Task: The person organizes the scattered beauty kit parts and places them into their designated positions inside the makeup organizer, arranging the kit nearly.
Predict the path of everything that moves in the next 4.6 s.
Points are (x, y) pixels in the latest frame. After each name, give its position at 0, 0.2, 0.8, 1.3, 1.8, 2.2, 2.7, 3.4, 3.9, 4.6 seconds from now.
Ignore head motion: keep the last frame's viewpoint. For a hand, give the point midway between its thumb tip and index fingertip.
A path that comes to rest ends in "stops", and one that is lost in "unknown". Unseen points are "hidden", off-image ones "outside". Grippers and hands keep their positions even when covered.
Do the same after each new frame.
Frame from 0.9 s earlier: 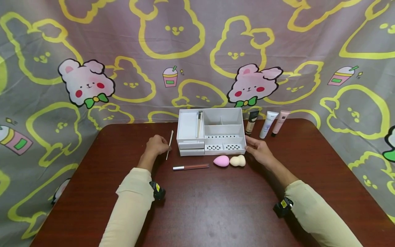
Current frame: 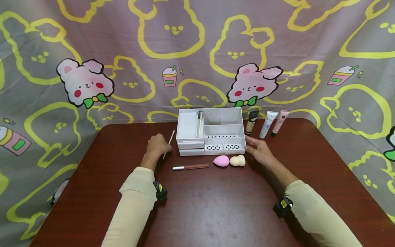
thin white makeup brush: (169, 145) (168, 144) (170, 142) (170, 138) (172, 132) (173, 127) (174, 123) (183, 119) (188, 120) (192, 124)
left hand: (167, 148) (167, 148) (169, 146) (170, 142) (172, 136) (174, 131) (175, 126) (184, 122) (190, 123) (193, 127)

